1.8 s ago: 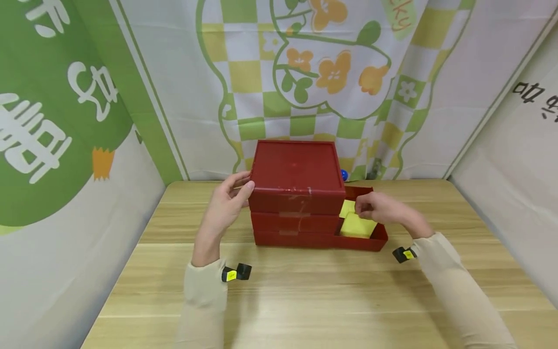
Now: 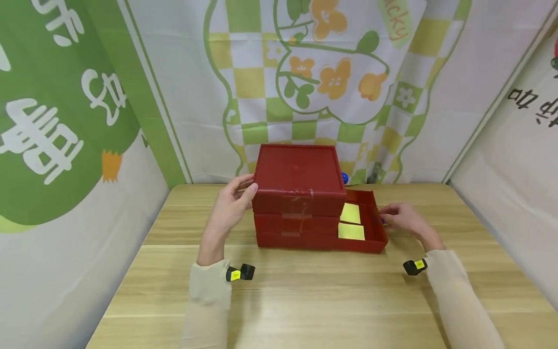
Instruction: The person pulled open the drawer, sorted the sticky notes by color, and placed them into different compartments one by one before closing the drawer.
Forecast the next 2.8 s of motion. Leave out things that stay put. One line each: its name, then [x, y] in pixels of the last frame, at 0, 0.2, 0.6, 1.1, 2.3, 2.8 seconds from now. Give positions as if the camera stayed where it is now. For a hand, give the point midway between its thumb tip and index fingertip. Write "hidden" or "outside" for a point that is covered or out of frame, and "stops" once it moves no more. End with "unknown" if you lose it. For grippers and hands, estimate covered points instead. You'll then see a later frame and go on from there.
red plastic drawer: [363, 224] [360, 223] [356, 222] [352, 222] [339, 233] hidden
right hand: [369, 214] [366, 215] [362, 213] [355, 212] [332, 212] [328, 216]

